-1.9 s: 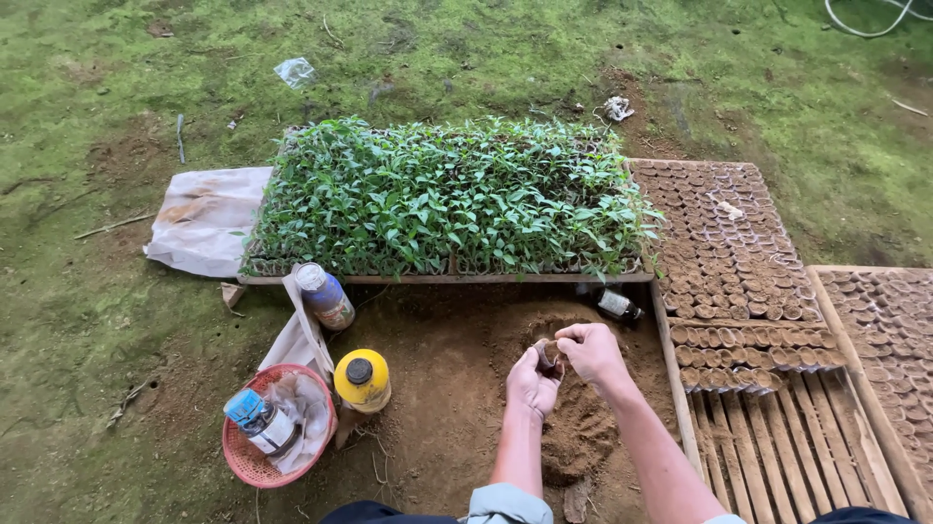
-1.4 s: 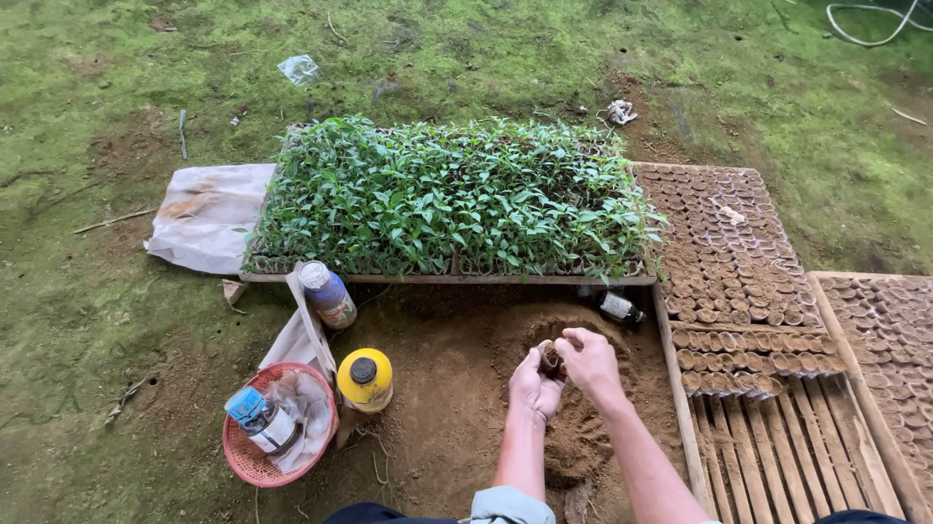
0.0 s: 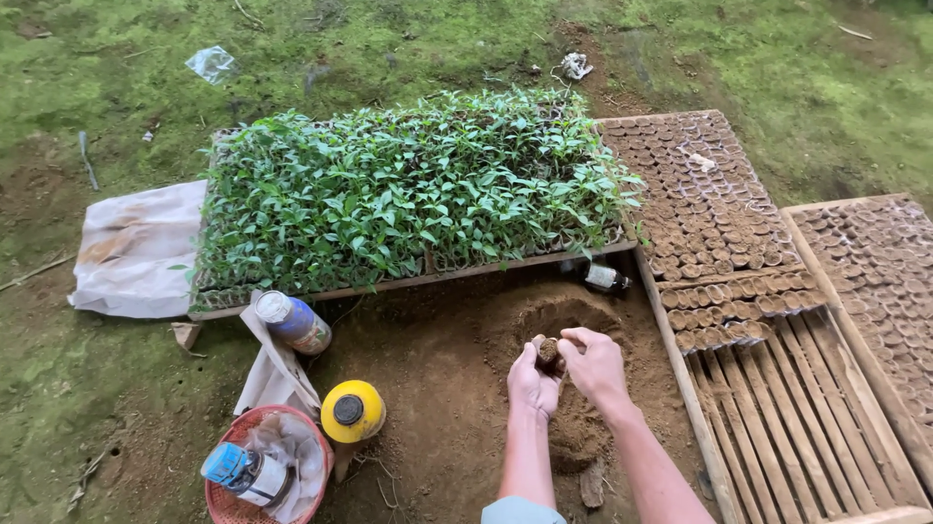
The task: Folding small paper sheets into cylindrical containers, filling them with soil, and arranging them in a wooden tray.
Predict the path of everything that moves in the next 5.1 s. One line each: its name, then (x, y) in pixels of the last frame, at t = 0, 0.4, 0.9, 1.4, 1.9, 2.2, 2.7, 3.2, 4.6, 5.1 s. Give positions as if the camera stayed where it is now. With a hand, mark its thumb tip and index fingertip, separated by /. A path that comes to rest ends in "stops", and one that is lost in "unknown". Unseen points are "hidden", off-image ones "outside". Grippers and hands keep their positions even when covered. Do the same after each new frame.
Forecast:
small soil-filled paper tube: (547, 354) (559, 359) (574, 366) (698, 365) (767, 325) (763, 316) (767, 325) stops
small translucent paper tube: hidden hidden hidden hidden hidden hidden hidden hidden (604, 323) (595, 347)
left hand: (525, 342)/(540, 335) (536, 351)/(551, 346) (552, 354)/(572, 356) (705, 352)/(717, 365) (746, 358)/(734, 363) (746, 362)/(729, 362) (709, 362)/(709, 365) (583, 360)/(594, 358) (579, 348)/(582, 345) (577, 350)/(570, 340)
right hand: (563, 347)/(563, 336) (557, 357)/(570, 345) (584, 363)/(592, 351) (681, 364)/(680, 351) (766, 323)/(761, 320) (757, 313)/(754, 310) (780, 336)/(776, 334) (627, 323)/(626, 316) (615, 319)/(613, 321) (601, 340)/(597, 332)

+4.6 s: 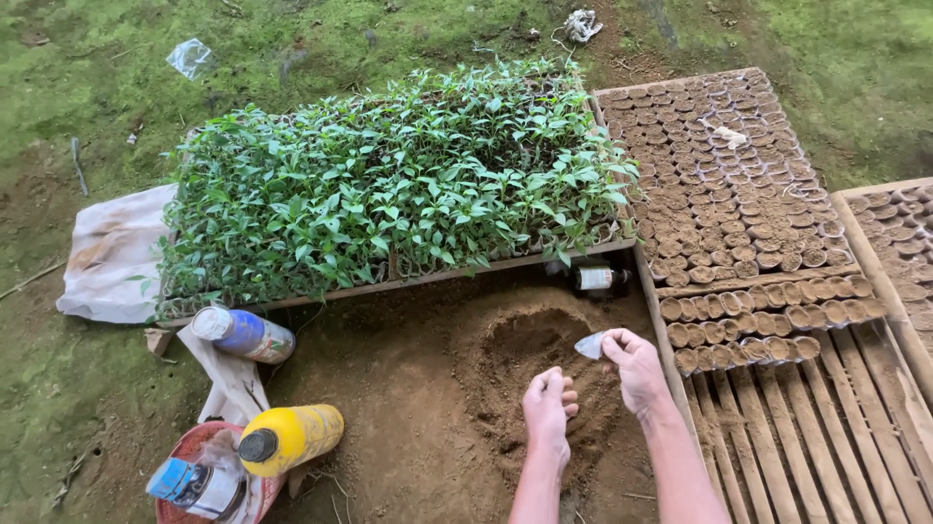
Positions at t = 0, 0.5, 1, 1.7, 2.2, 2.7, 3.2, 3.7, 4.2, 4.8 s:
small translucent paper tube: (592, 345) (573, 375) (579, 393) (573, 397) (564, 392) (565, 399) (559, 390) (549, 397) (538, 390) (513, 386)
left hand: (556, 375)/(564, 370) (549, 380)/(548, 365) (559, 378)/(564, 385) (572, 392)/(561, 385) (555, 390)/(540, 370) (544, 391)/(544, 383) (563, 397)/(557, 391) (542, 395)/(537, 391) (535, 391)/(535, 395) (511, 392)/(513, 396)
right hand: (605, 340)/(601, 343) (581, 367)/(576, 358) (595, 386)/(597, 380) (581, 385)/(583, 392) (583, 388)/(585, 378) (573, 401)/(582, 374) (566, 403)/(576, 372) (562, 400)/(572, 375) (550, 394)/(549, 377) (539, 389)/(549, 376)

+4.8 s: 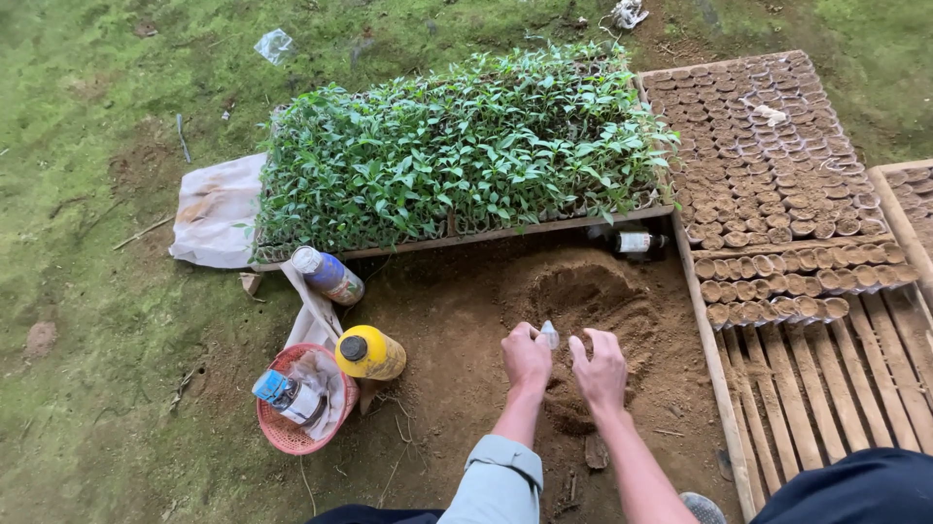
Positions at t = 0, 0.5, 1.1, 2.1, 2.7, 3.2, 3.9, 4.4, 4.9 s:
small translucent paper tube: (548, 335) (545, 335) (557, 341) (557, 345) (559, 348) (556, 350) (563, 347) (559, 342) (551, 342)
left hand: (547, 340)/(548, 344) (535, 340)/(541, 346) (552, 351)/(554, 353) (558, 351)/(562, 354) (556, 353)/(563, 356) (552, 352)/(558, 354) (553, 342)/(557, 340) (550, 337)/(551, 327) (535, 337)/(545, 328)
right hand: (573, 339)/(582, 329) (554, 362)/(564, 359) (554, 354)/(563, 350) (570, 350)/(562, 340) (573, 353)/(562, 340) (562, 351)/(564, 346) (575, 349)/(574, 338) (563, 358)/(561, 354) (559, 392)/(584, 359)

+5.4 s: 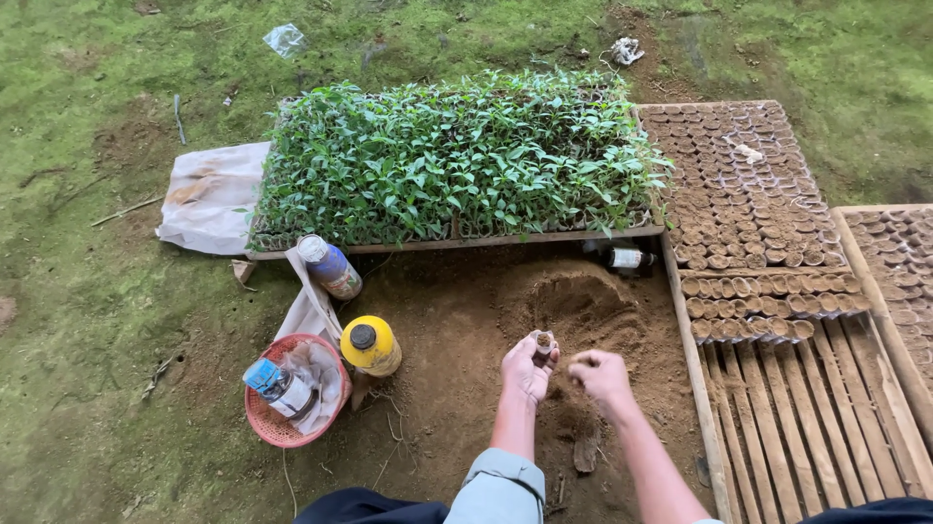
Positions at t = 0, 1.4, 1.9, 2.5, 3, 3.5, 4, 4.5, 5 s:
small translucent paper tube: (542, 345) (545, 340) (549, 341) (548, 339) (544, 332) (554, 332) (552, 330) (532, 315) (532, 318)
left hand: (528, 335)/(535, 331) (534, 335)/(540, 328) (536, 331)/(542, 327) (535, 330)/(542, 326) (529, 324)/(536, 311) (539, 321)/(545, 314) (534, 322)/(545, 314) (516, 312)/(527, 301) (514, 312)/(524, 303)
right hand: (568, 372)/(569, 363) (562, 339)/(550, 330) (552, 336)/(556, 328) (552, 332)/(558, 324) (562, 340)/(565, 324) (553, 304)/(552, 302) (575, 316)/(576, 313) (553, 391)/(564, 366) (571, 381)/(565, 376)

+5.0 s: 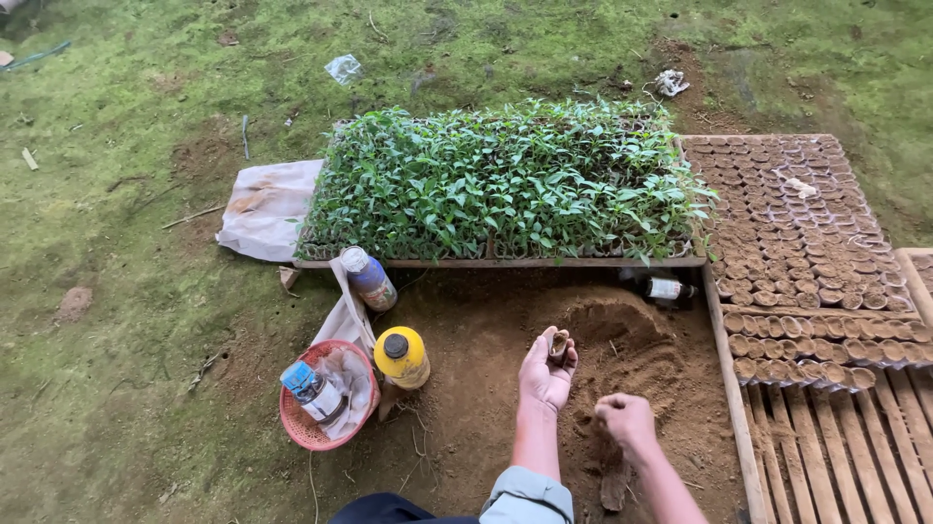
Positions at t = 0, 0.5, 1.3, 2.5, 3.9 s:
right hand: (597, 412)/(591, 407) (584, 335)/(578, 328) (578, 354)/(564, 342) (591, 390)/(583, 386) (596, 427)/(604, 423)

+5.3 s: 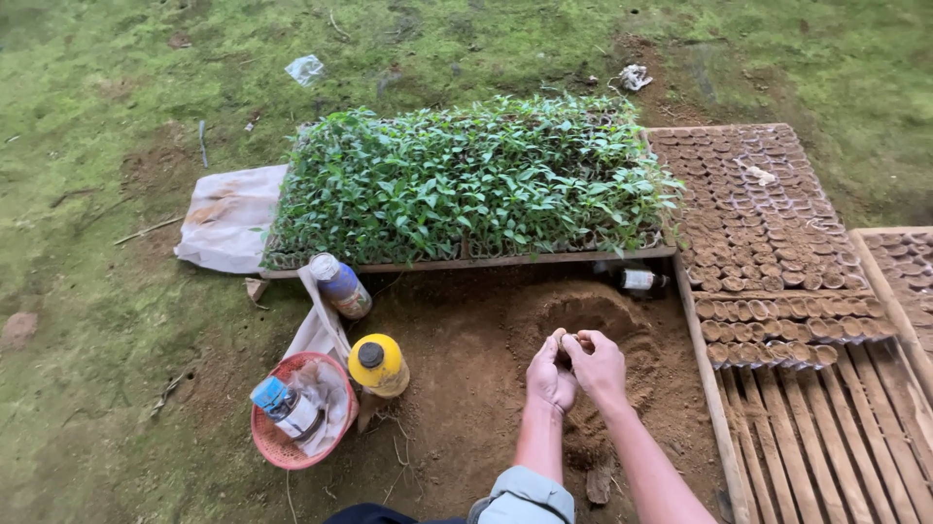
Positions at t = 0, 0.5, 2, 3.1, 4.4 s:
small translucent paper tube: (567, 346) (610, 364) (837, 344) (857, 334) hidden
left hand: (547, 336)/(559, 328) (591, 350)/(608, 356) (809, 388)/(803, 373) (755, 402)/(757, 390) (623, 270)/(630, 258)
right hand: (563, 340)/(576, 338) (620, 350)/(629, 351) (820, 342)/(817, 340) (821, 385)/(818, 383) (641, 295)/(645, 293)

